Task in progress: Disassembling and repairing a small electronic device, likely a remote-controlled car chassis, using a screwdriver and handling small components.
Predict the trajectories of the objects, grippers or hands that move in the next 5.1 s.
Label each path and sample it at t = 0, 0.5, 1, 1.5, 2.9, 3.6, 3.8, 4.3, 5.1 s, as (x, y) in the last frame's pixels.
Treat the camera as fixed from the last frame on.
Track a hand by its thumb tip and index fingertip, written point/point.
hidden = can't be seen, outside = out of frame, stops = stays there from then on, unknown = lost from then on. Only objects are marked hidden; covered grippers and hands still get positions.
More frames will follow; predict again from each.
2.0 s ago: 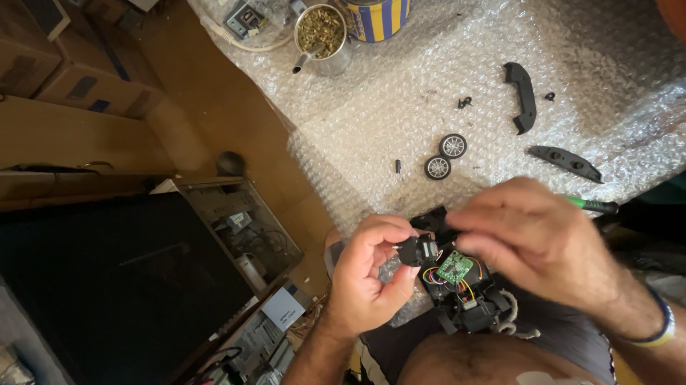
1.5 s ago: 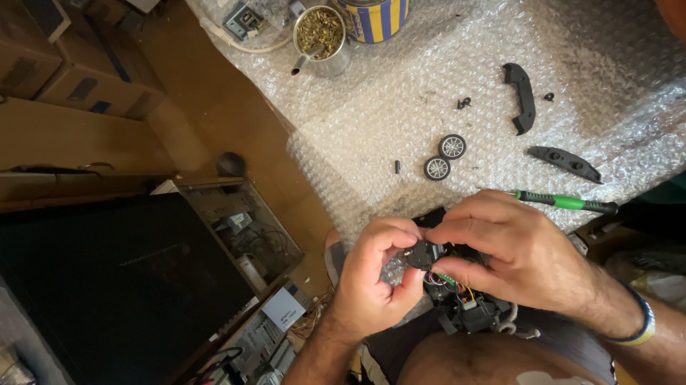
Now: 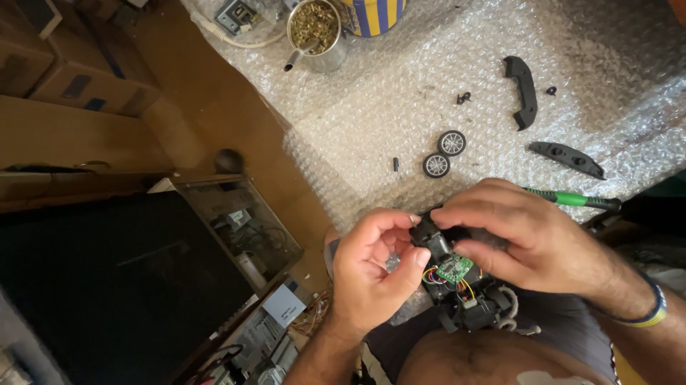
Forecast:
small black motor gearbox with wires: (432, 240) (435, 247) (434, 246) (428, 245) (443, 250) (454, 268) (460, 268) (437, 246) (426, 238)
left hand: (425, 253)/(414, 223) (446, 275)/(422, 222) (436, 262)/(423, 222) (425, 257)/(424, 222) (428, 258)/(440, 257) (459, 298)/(446, 256) (471, 287)/(457, 270) (411, 258)/(421, 251) (422, 257)/(417, 224)
right hand: (458, 250)/(436, 218) (455, 274)/(440, 229) (450, 275)/(440, 232) (461, 280)/(455, 235) (448, 255)/(458, 230) (466, 263)/(466, 234) (471, 264)/(471, 246) (519, 201)/(524, 183) (483, 240)/(477, 210)

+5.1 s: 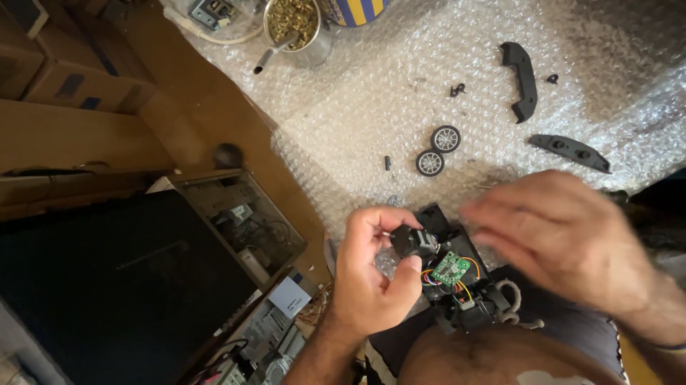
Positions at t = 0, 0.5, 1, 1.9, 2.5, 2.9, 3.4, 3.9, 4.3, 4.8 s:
small black motor gearbox with wires: (414, 242) (429, 237) (424, 243) (384, 280) (382, 295) (363, 286) (402, 245) (405, 235) (405, 230) (396, 229)
green and black screwdriver: (564, 195) (564, 195) (564, 195) (564, 195) (564, 195) (564, 195) (550, 195) (534, 177) (539, 202) (542, 256)
left hand: (411, 260)/(404, 228) (431, 251)/(404, 219) (425, 252)/(404, 231) (370, 297)/(373, 286) (378, 309)/(377, 297) (358, 308)/(364, 290) (391, 263)/(390, 248) (405, 255)/(392, 231) (412, 266)/(391, 224) (444, 273)/(431, 255)
right hand: (475, 241)/(467, 211) (448, 253)/(435, 220) (447, 261)/(432, 224) (538, 315)/(535, 277) (508, 292)/(501, 254) (557, 242)/(552, 200) (548, 204)/(554, 180) (539, 188)/(542, 168) (551, 218)/(549, 189) (546, 270)/(529, 249)

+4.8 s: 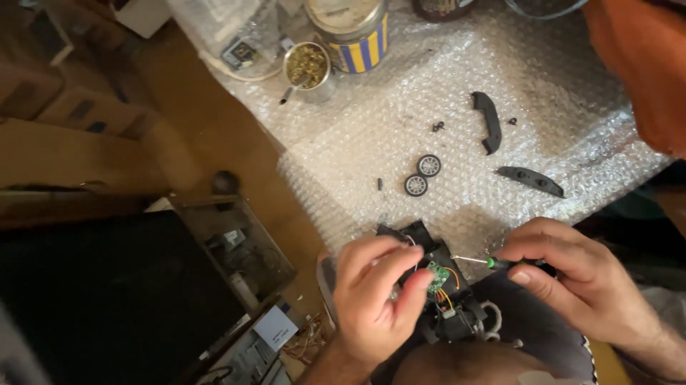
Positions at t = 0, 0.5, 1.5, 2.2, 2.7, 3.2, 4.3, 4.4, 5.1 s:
small black motor gearbox with wires: (390, 233) (390, 233) (390, 233) (390, 233) (389, 241) (394, 245) (400, 243) (400, 246) (393, 252)
green and black screwdriver: (512, 264) (508, 276) (495, 304) (540, 268) (540, 262) (539, 265) (514, 276) (519, 277) (507, 273)
tiny metal screw: hidden (454, 273) (442, 305) (454, 267) (449, 260) (449, 268) (432, 271) (436, 279) (423, 272)
left hand: (428, 269)/(418, 253) (451, 272)/(451, 266) (428, 296)/(430, 306) (386, 255)/(378, 217) (404, 261)/(383, 225) (394, 254)/(389, 239) (394, 253)/(398, 235) (396, 256)/(395, 241) (388, 267)/(384, 240)
right hand: (515, 275)/(502, 258) (510, 287)/(496, 269) (510, 318)/(500, 290) (568, 281)/(549, 257) (566, 278)/(556, 245) (571, 276)/(555, 247) (538, 299)/(530, 255) (549, 295)/(540, 256) (533, 296)/(524, 254)

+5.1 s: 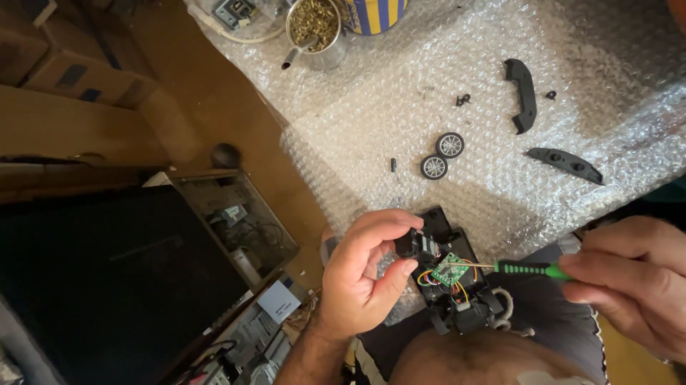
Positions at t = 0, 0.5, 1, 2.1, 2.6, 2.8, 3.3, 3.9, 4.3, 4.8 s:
small black motor gearbox with wires: (416, 246) (407, 234) (395, 245) hidden hidden hidden hidden hidden hidden hidden
green and black screwdriver: (541, 269) (550, 258) (559, 261) outside outside outside outside outside outside (653, 330)
tiny metal screw: (445, 264) (448, 262) (431, 264) outside outside outside outside outside outside outside
left hand: (408, 260)/(405, 230) (410, 250)/(402, 219) (418, 281)/(425, 268) outside outside outside outside outside outside outside
right hand: (572, 296)/(566, 250) (579, 277)/(568, 236) (597, 285)/(589, 239) outside outside outside outside outside outside outside

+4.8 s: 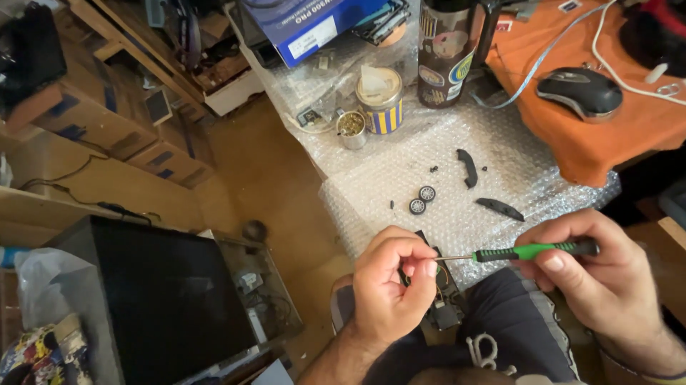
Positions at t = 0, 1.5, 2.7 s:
green and black screwdriver: (521, 252) (501, 240) (485, 246)
left hand: (432, 257)/(433, 259) (417, 253)/(393, 229) (415, 247)/(403, 228)
right hand: (545, 255)/(544, 242) (516, 243)/(518, 233) (500, 251)/(499, 237)

